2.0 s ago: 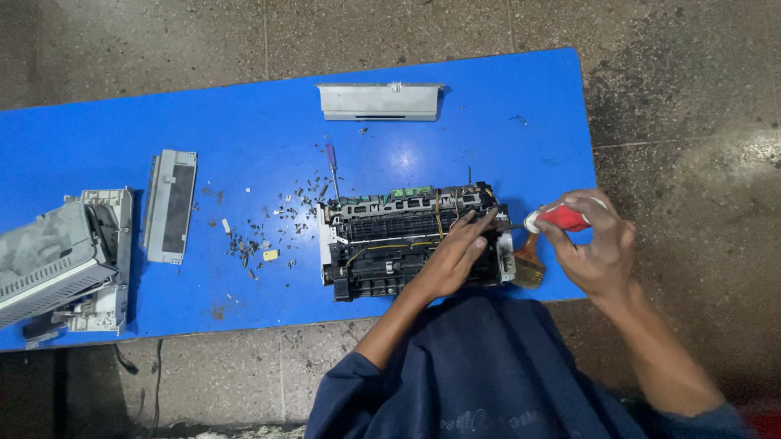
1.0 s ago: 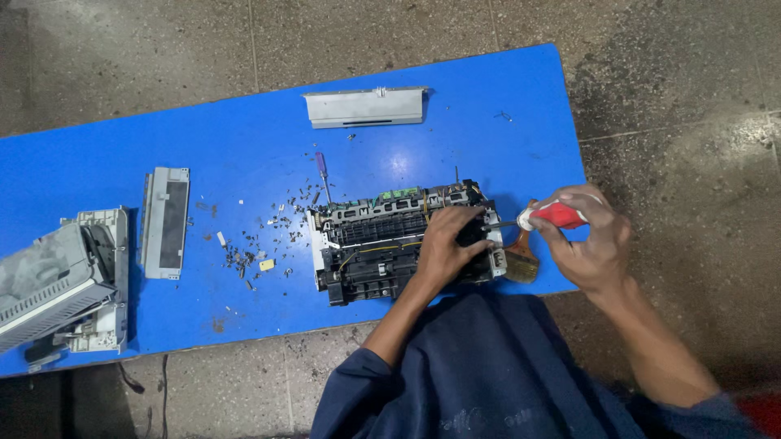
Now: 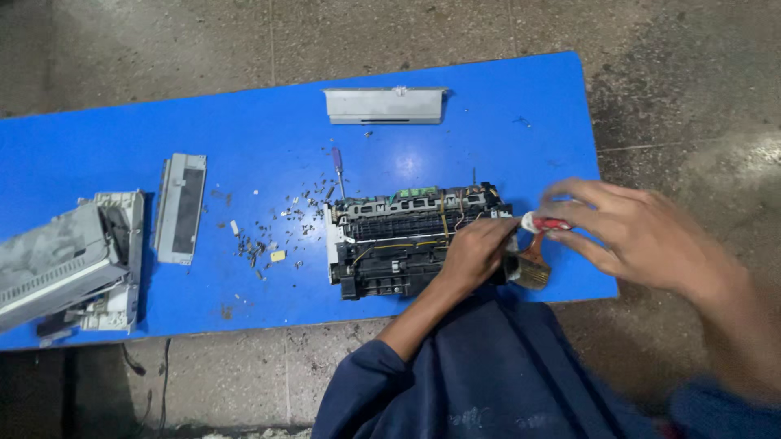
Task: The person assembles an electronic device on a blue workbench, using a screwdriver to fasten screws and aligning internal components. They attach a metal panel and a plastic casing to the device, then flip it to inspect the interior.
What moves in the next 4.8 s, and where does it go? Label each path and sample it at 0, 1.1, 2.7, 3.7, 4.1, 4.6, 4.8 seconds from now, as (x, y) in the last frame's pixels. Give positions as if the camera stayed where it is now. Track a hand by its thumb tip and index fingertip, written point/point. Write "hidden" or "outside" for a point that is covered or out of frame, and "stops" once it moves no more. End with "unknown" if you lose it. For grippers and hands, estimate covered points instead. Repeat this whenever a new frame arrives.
red-handled screwdriver: (537, 223) (571, 202) (607, 241) (433, 177) (414, 204) (442, 230) (442, 231)
printer chassis: (419, 241) (432, 227) (395, 239) (390, 229) stops
left hand: (505, 243)/(516, 220) (540, 229)/(549, 190) (419, 260)/(425, 243) (349, 141)/(346, 141) (321, 150)/(325, 152) (334, 237)/(335, 232) (342, 239)/(345, 235)
right hand: (551, 240)/(554, 213) (587, 203)/(574, 178) (600, 238)/(617, 243) (454, 193)/(472, 168) (438, 215)/(460, 196) (483, 231)/(511, 210) (484, 232)/(512, 210)

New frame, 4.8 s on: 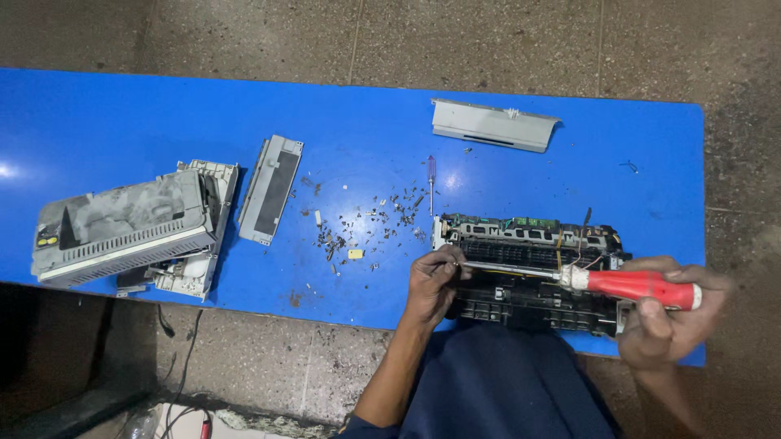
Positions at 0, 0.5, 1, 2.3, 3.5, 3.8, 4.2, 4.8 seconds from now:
red-handled screwdriver: (586, 279) (640, 273) (655, 237) (575, 329) (531, 311) (540, 305) (490, 279) (470, 256)
printer chassis: (527, 274) (527, 274) (527, 274) (527, 274) (527, 274) (527, 274) (508, 283) (517, 277)
left hand: (452, 264)/(454, 260) (390, 235)/(386, 220) (521, 175)/(522, 169) (460, 318)/(460, 314) (421, 303)/(428, 293) (410, 283)/(424, 272) (407, 286)/(450, 267) (403, 258)/(447, 246)
right hand: (648, 293)/(677, 274) (697, 288)/(725, 282) (691, 255)/(726, 248) (635, 344)/(651, 321) (547, 317)/(567, 295) (532, 313)/(577, 288) (481, 289)/(508, 259) (460, 266)/(476, 226)

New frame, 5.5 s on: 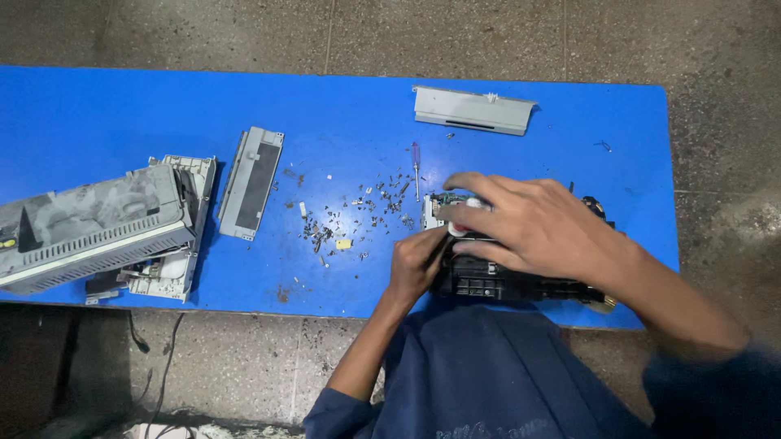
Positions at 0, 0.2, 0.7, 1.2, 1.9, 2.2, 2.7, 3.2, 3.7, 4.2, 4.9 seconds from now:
red-handled screwdriver: (464, 219) (459, 214) (449, 202) hidden hidden hidden hidden hidden (670, 228) (591, 240) (621, 232)
printer chassis: (519, 254) (519, 255) (523, 253) (520, 256) (528, 262) (528, 260) (512, 247) (510, 244) (505, 255) (502, 251) (517, 287)
paintbrush with red-orange handle: (600, 296) (600, 296) (600, 296) (600, 296) (600, 296) (600, 296) (600, 296) (600, 296) (600, 296) (629, 227) (654, 221)
left hand: (447, 242)/(448, 226) (450, 243)/(448, 231) (446, 239)/(444, 226) (445, 247)/(445, 237) (442, 251)/(438, 248) (437, 253)/(433, 245) (427, 254)/(424, 248) (444, 254)/(427, 232) (455, 251)/(405, 211) (457, 235)/(409, 214) (469, 288)/(425, 264)
right hand: (465, 247)/(473, 214) (449, 236)/(470, 212) (450, 241)/(454, 207) (444, 238)/(466, 220) (453, 241)/(457, 226) (452, 247)/(458, 239) (437, 258)/(445, 250) (450, 255)/(428, 229) (643, 248)/(657, 236) (583, 251)/(590, 231) (574, 309)/(626, 264)

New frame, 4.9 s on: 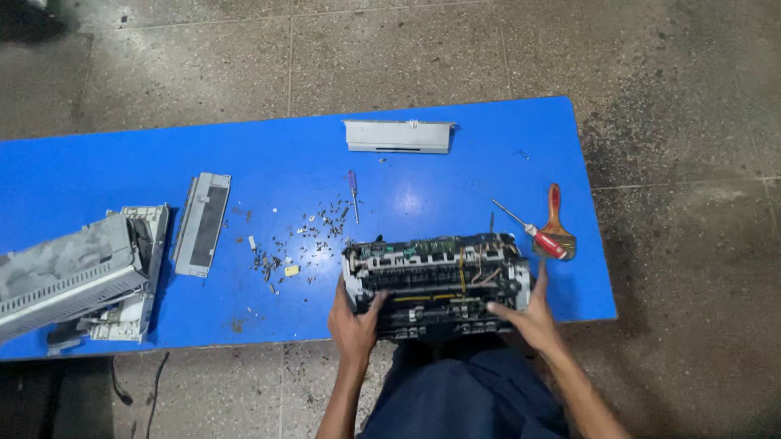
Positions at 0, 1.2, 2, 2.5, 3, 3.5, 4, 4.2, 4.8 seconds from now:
printer chassis: (436, 288) (420, 252) (403, 263) (413, 268) stops
gray metal panel: (398, 137) (398, 137) (398, 137) (415, 135) (496, 213) (432, 315) (437, 307) (438, 319) (437, 310)
left hand: (378, 290)/(343, 272) (405, 265)/(359, 227) (363, 261)/(378, 196) (420, 262)/(384, 232) (505, 262)/(445, 210) (440, 311)/(436, 268) (448, 300)/(442, 267) (457, 307)/(451, 273) (452, 298)/(446, 268)
right hand: (490, 305)/(536, 259) (473, 318)/(467, 301) (476, 163)/(475, 149) (433, 170)/(446, 135) (487, 291)/(485, 272) (497, 342)/(483, 321) (493, 324)/(484, 305) (495, 317)/(477, 292) (488, 298)/(473, 285)

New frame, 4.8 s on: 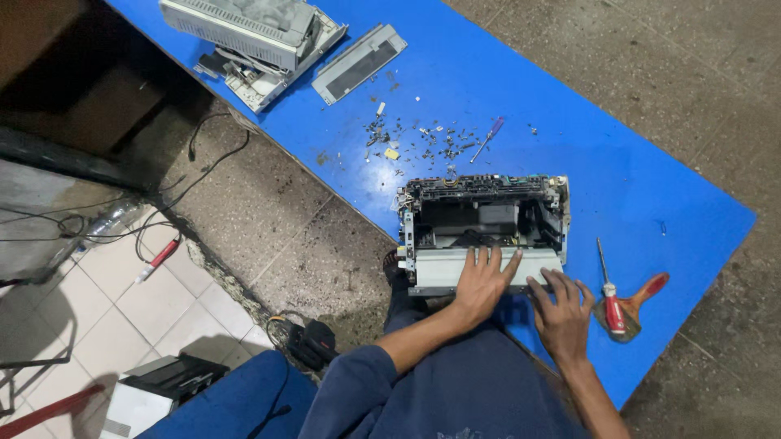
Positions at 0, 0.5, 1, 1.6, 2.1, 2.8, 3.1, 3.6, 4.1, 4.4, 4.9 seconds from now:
red-handled screwdriver: (610, 293) (610, 293) (610, 293) (610, 280) (612, 189) (579, 105) (652, 211) (637, 284) (663, 253) (680, 292) (697, 319)
printer chassis: (483, 234) (477, 232) (473, 227) (468, 224) (475, 211) (478, 214) (484, 225) stops
gray metal panel: (486, 271) (480, 266) (476, 260) (475, 261) (466, 242) (485, 260) stops
left hand: (500, 275)/(517, 249) (485, 291)/(502, 249) (486, 283)/(499, 242) (480, 281)/(498, 240) (465, 266)/(493, 233) (508, 179)/(507, 172) (512, 129)/(519, 127) (525, 128)/(524, 130) (536, 196)/(542, 189) (549, 226)/(556, 221) (564, 244)/(569, 242)
right hand: (531, 298)/(530, 278) (506, 296)/(511, 260) (486, 301)/(500, 250) (604, 279)/(617, 265) (615, 193)/(633, 182) (584, 110)/(603, 100) (666, 225)/(694, 228) (655, 306)/(678, 314) (709, 281)/(742, 273) (725, 320)/(757, 312) (744, 349)/(775, 341)

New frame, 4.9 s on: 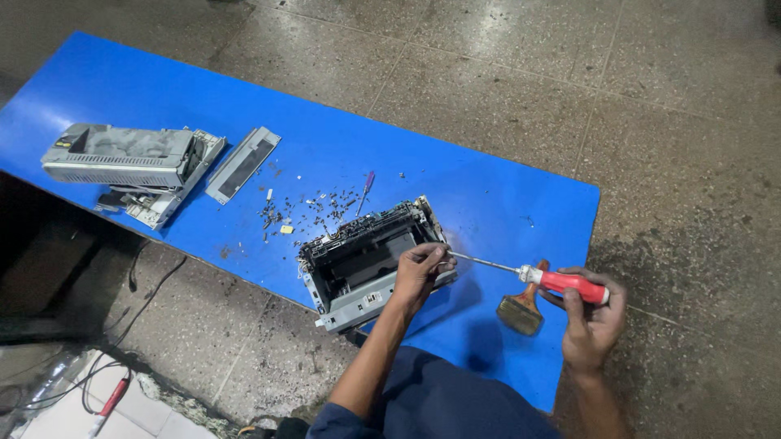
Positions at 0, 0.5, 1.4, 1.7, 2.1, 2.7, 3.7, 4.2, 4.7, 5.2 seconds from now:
red-handled screwdriver: (537, 277) (514, 268) (469, 243) (476, 247) (480, 246) (492, 244) (490, 243) (503, 244) (507, 246) (515, 262)
printer chassis: (376, 263) (376, 252) (385, 252) (391, 252) (395, 253) (400, 248) (407, 253) (413, 253) (404, 255) (399, 267)
gray metal panel: (386, 295) (389, 282) (391, 282) (398, 281) (406, 284) (409, 279) (412, 283) (414, 283) (404, 283) (410, 295)
left hand: (439, 250)/(446, 248) (433, 252)/(419, 232) (464, 255)/(469, 240) (475, 255)/(476, 241) (481, 253)/(479, 245) (479, 258)/(488, 242) (478, 256)/(486, 245) (479, 258)/(485, 247) (455, 252)/(457, 235) (311, 202)/(311, 196)
right hand: (571, 289)/(591, 275) (517, 278)/(540, 264) (474, 261)/(493, 238) (490, 255)/(495, 230) (493, 259)/(491, 237) (516, 251)/(505, 232) (523, 248)/(491, 233) (522, 250)/(521, 236) (524, 257)/(517, 243) (514, 271)/(518, 256)

